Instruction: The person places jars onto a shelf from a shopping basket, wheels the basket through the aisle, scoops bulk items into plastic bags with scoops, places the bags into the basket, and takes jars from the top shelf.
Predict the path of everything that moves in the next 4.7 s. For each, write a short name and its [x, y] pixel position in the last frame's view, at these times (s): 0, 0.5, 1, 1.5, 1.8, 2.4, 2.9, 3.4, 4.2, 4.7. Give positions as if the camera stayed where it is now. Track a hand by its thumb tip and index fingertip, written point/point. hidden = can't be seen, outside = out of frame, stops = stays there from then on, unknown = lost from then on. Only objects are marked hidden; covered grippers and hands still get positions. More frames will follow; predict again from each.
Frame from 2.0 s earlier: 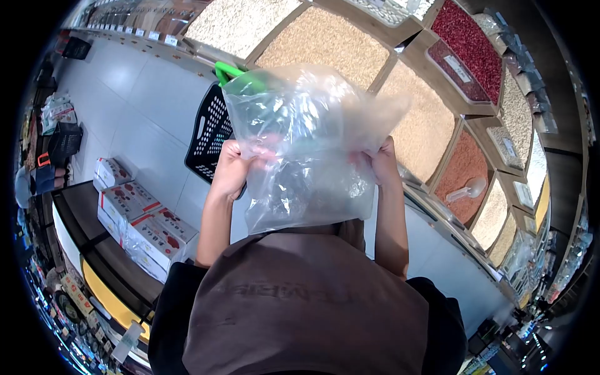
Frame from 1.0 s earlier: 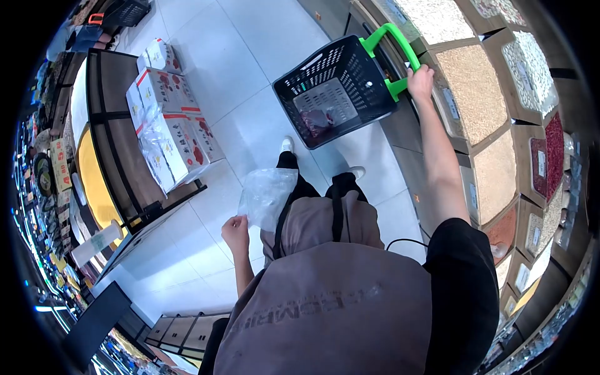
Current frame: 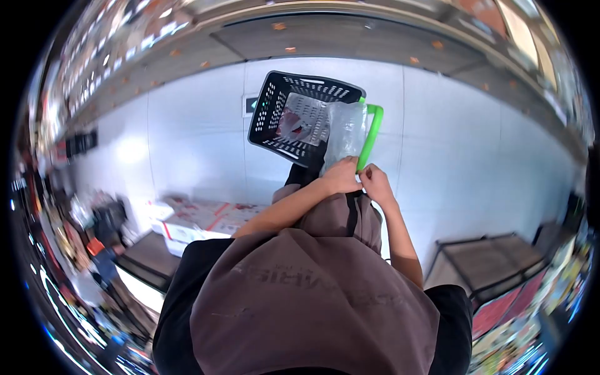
clear plastic bag: [344, 134] [358, 158] [347, 138] [366, 78] [398, 63] [449, 69] [471, 83] [494, 90] [520, 101] [544, 126]
black wheeled shopping basket with green handle: [306, 117] [354, 128] [372, 100] [411, 85] [441, 90] [483, 103] [504, 110] [523, 115] [544, 125] [550, 131]
left hand: [361, 178]/[356, 164] [351, 197]/[353, 191] [324, 152]/[330, 153] [359, 79]/[362, 82] [393, 63]/[396, 65] [457, 67]/[456, 68] [488, 90]/[487, 91] [511, 98]/[510, 98] [537, 107]/[536, 107] [568, 117]/[568, 116]
right hand: [360, 171]/[366, 172] [386, 189]/[387, 178] [351, 164]/[356, 165] [369, 101]/[373, 108] [401, 84]/[402, 92] [460, 84]/[459, 92] [492, 108]/[491, 117] [515, 117]/[513, 121] [540, 122]/[538, 126] [548, 128]/[547, 133]

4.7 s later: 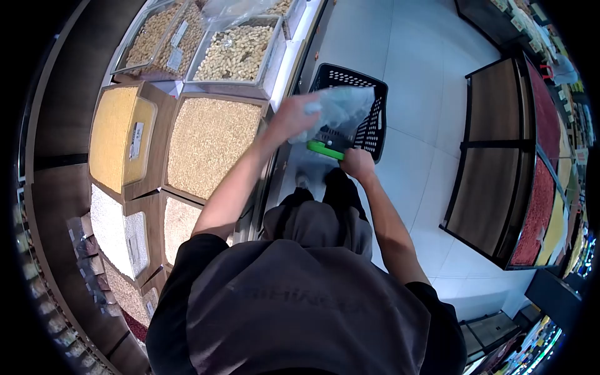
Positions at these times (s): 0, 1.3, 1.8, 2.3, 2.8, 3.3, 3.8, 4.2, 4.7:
clear plastic bag: [337, 111] outside stops
black wheeled shopping basket with green handle: [348, 112] [363, 29] [363, 7] outside outside outside outside outside outside
left hand: [313, 113]/[310, 100] [353, 49]/[350, 49] [356, 17]/[353, 19] outside outside outside outside outside outside
right hand: [342, 160]/[350, 162] [372, 53]/[376, 56] [373, 21]/[378, 24] outside outside outside outside outside outside

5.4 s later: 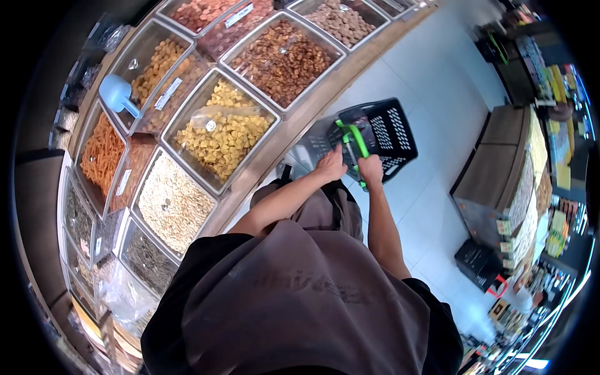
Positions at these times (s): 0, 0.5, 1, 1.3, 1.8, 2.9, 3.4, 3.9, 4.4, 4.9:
black wheeled shopping basket with green handle: [372, 141] [400, 126] [397, 123] [397, 111] [390, 93] [380, 108] [380, 108] [380, 108] [380, 108] [388, 99]
left hand: [344, 167]/[337, 144] [391, 129]/[381, 116] [375, 100]/[376, 91] [374, 92]/[374, 85] [382, 80]/[373, 68] [155, 272]/[151, 275] [152, 287]/[150, 290] [150, 279]/[149, 283] [190, 263]/[180, 266] [307, 156]/[304, 152]
right hand: [364, 159]/[368, 161] [390, 98]/[390, 103] [390, 65]/[391, 70] [387, 58]/[391, 64] [376, 51]/[377, 57] [342, 104]/[348, 109] [294, 147]/[301, 144] [297, 160]/[305, 159] [351, 131]/[354, 133] [370, 61]/[369, 65]

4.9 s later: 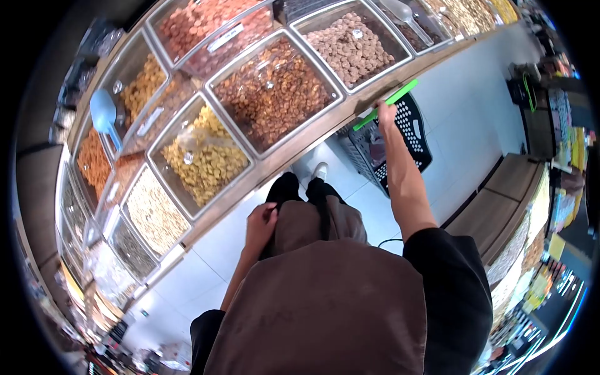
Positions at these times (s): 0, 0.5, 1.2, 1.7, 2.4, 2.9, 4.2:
black wheeled shopping basket with green handle: [389, 142] [398, 157] [432, 124] [446, 107] [444, 115] [434, 112] [422, 114]
left hand: [273, 209]/[272, 203] [369, 161]/[395, 155] [429, 149]/[426, 145] [450, 106]/[448, 105] [455, 73]/[447, 72] [452, 63]/[445, 56] [346, 187]/[344, 185]
right hand: [376, 102]/[374, 105] [374, 188]/[377, 189] [435, 161]/[434, 164] [452, 119]/[451, 123] [449, 79]/[450, 81] [438, 71]/[433, 67] [343, 171]/[342, 165]

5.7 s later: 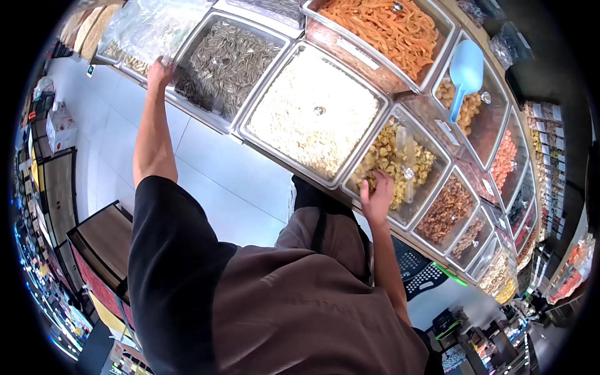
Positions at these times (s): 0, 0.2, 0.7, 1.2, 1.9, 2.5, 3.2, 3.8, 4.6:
clear plastic bag: [159, 25] [152, 30] [248, 50] [435, 240] [453, 288] [463, 254] [418, 241] [466, 247] [445, 218]
translucent plastic scoop: [485, 255] [485, 255] [485, 255] [485, 255] [485, 255] [485, 255] [488, 250] [474, 235] [495, 273]
clear bin lid with knob: [473, 235] [473, 235] [473, 235] [473, 235] [473, 235] [473, 235] [473, 235] [471, 240] [491, 273]
left hand: [171, 60]/[162, 56] [161, 62]/[156, 63] [285, 100]/[286, 96] [411, 258]/[418, 252] [426, 260]/[421, 258] [442, 237]/[441, 233] [384, 269]/[383, 263] [437, 259]/[432, 251] [418, 233]/[412, 223]
right hand: [366, 183]/[376, 173] [366, 177]/[377, 170] [364, 181]/[378, 171] [422, 237]/[421, 232] [448, 290]/[444, 286] [466, 279]/[461, 279] [483, 259]/[486, 259] [473, 247]/[478, 244] [492, 279]/[497, 276]

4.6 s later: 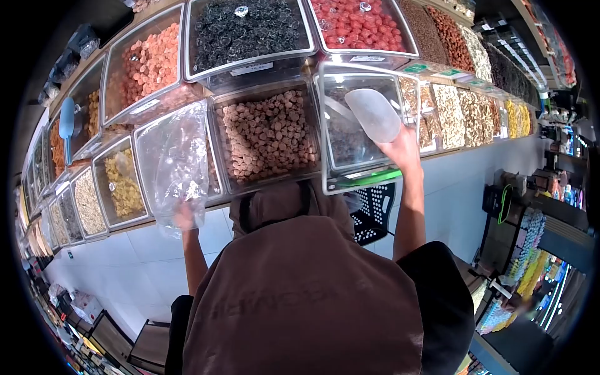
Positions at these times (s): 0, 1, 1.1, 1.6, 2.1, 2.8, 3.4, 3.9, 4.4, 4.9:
clear plastic bag: [174, 167] [170, 195] [160, 206] [117, 198] [194, 177] [197, 164] [198, 156] [205, 159] [206, 162] [198, 152]
translucent plastic scoop: [377, 119] [366, 104] [367, 104] [354, 109] [328, 131] [304, 148] [293, 145] [276, 142] [269, 140] [266, 138]
left hand: [185, 200]/[184, 194] [160, 245]/[158, 236] [142, 260]/[134, 248] [151, 180]/[140, 172] [225, 159]/[217, 154] [240, 140]/[234, 138] [240, 138]/[238, 141] [252, 139]/[252, 141] [257, 142]/[251, 140] [249, 136]/[245, 131]
right hand: [374, 136]/[385, 120] [376, 121]/[379, 107] [376, 120]/[381, 108] [369, 126]/[377, 117] [348, 151]/[355, 142] [319, 158]/[321, 156] [307, 150]/[292, 139] [282, 154]/[293, 159] [268, 147]/[272, 151] [268, 147]/[272, 147]

